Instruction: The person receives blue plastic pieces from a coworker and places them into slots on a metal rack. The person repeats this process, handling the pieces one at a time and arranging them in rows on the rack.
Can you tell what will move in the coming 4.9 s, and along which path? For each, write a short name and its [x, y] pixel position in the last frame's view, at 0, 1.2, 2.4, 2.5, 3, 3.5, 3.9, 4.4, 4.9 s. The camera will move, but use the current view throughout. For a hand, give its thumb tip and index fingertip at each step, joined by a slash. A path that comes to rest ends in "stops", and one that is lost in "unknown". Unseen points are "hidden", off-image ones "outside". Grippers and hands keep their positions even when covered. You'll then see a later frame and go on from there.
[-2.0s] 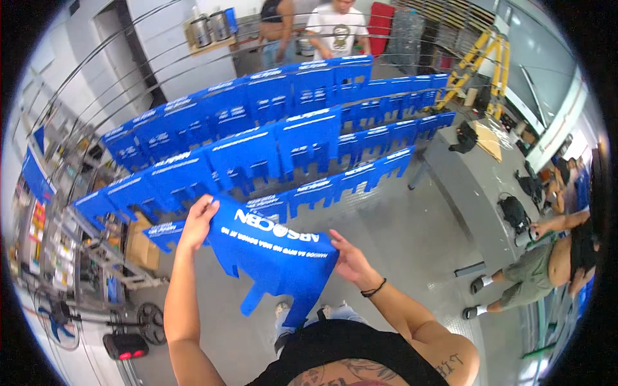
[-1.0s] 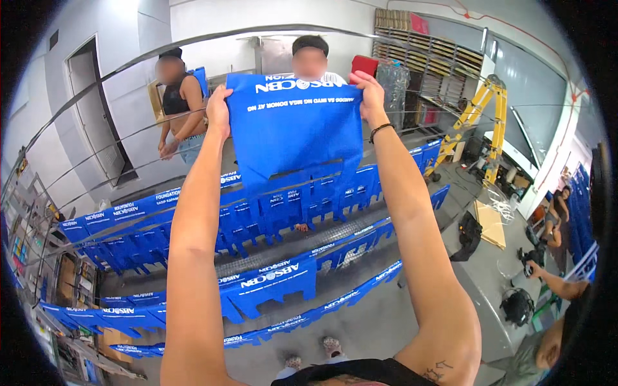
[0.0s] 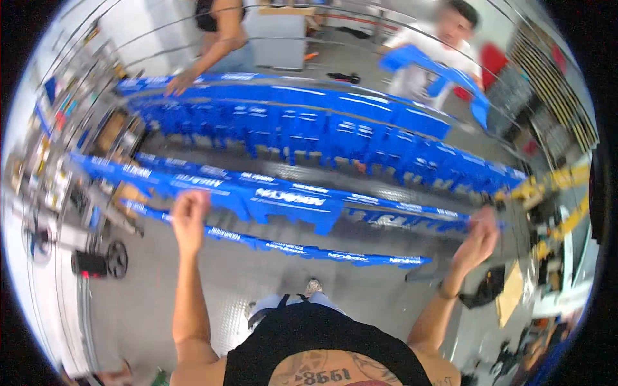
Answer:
blue printed tote bag: hidden [52, 331] [58, 295] [55, 275] [78, 219] [143, 241] [347, 242] [452, 163] [490, 151]
left hand: [199, 199]/[203, 199] [101, 346]/[100, 345] [46, 273]/[44, 275] [46, 256]/[45, 255] [36, 205]/[41, 196] [130, 162]/[145, 167] [332, 141]/[353, 158] [425, 110]/[435, 118] [404, 150]/[405, 139]
right hand: [481, 221]/[484, 214] [122, 333]/[125, 334] [93, 328]/[91, 324] [116, 315]/[110, 311] [143, 211]/[132, 212] [233, 313]/[223, 274] [463, 272]/[444, 248] [506, 161]/[490, 156] [518, 198]/[509, 192]

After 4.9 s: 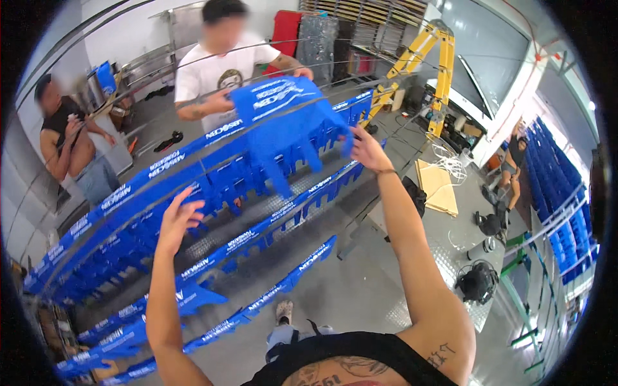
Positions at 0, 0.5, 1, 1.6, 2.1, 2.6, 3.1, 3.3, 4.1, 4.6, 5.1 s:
blue printed tote bag: [288, 118] [336, 109] hidden hidden hidden hidden hidden hidden hidden hidden hidden
blue printed tote bag: hidden hidden hidden hidden hidden hidden outside outside [273, 85] [281, 110] [308, 73]
left hand: [191, 205]/[191, 190] outside outside unknown
right hand: [359, 128]/[347, 129] [304, 352]/[300, 350] outside unknown

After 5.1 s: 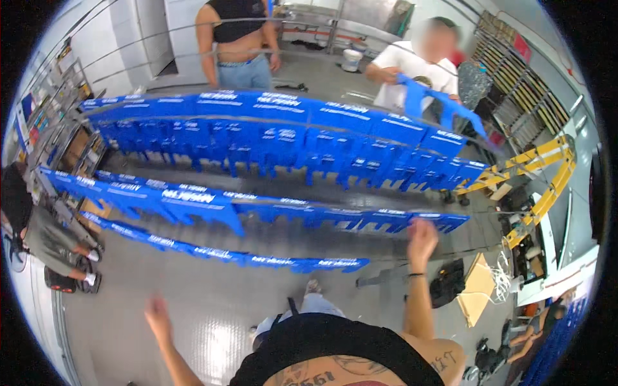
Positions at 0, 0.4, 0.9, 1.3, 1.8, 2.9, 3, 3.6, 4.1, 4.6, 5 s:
blue printed tote bag: hidden hidden hidden hidden hidden [57, 337] [66, 341] [242, 329] [467, 121] [437, 124] [454, 136]
left hand: [161, 300]/[159, 296] outside outside outside unknown
right hand: [420, 219]/[414, 222] [176, 262]/[177, 260] [107, 306]/[106, 303] [71, 334]/[71, 332] [64, 352]/[67, 354] [83, 338]/[83, 338] [101, 346]/[101, 341] outside/[331, 371] [535, 112]/[518, 103] [480, 108]/[472, 113] [493, 112]/[489, 117]

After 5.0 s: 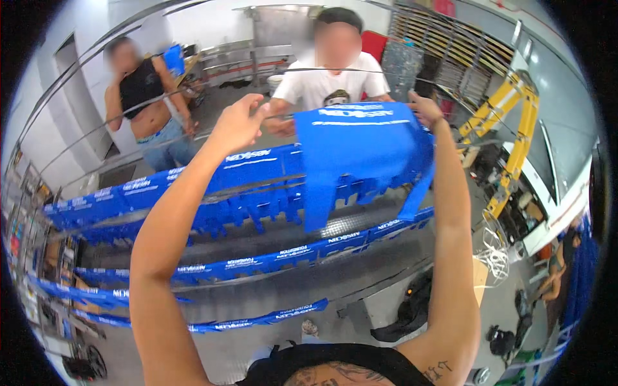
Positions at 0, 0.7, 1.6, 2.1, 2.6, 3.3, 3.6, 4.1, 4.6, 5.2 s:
blue printed tote bag: hidden hidden hidden hidden hidden hidden hidden [106, 371] [113, 327] [304, 132]
left hand: [258, 115]/[256, 110] outside outside unknown
right hand: [402, 94]/[401, 100] [169, 355]/[162, 350] outside unknown

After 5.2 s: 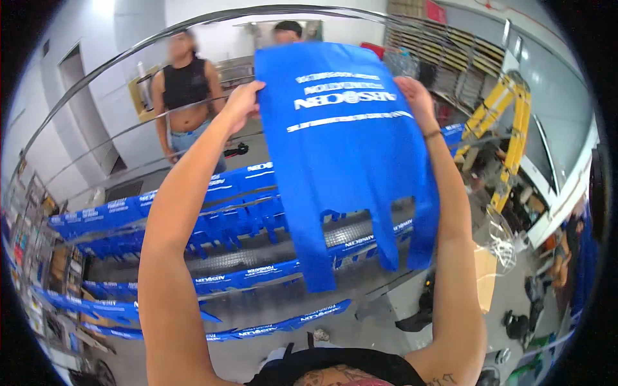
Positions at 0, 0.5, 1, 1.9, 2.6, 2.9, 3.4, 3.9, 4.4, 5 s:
blue printed tote bag: [343, 135] [348, 159] [464, 118] stops
left hand: [260, 83]/[267, 90] [279, 114]/[268, 118] [212, 359]/[210, 357] outside unknown
right hand: [409, 78]/[399, 75] [380, 102]/[382, 106] [352, 282]/[348, 283] outside unknown

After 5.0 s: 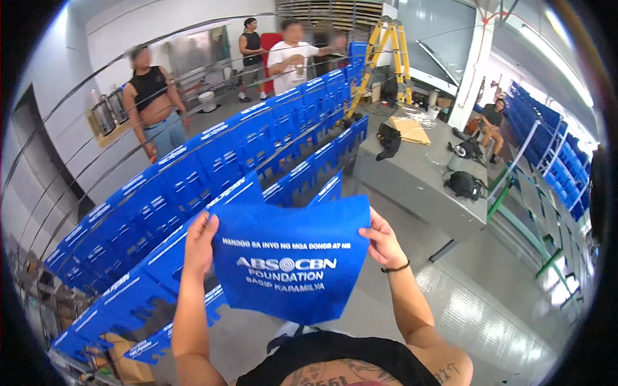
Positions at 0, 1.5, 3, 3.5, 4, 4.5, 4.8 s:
blue printed tote bag: [288, 259] [268, 99] hidden hidden [331, 47] stops
blue printed tote bag: hidden hidden hidden hidden outside [341, 216] [369, 160]
left hand: [215, 215]/[215, 227] [235, 72]/[232, 78] outside unknown
right hand: [360, 231]/[356, 203] [290, 53]/[289, 49] [233, 358]/[237, 377] unknown

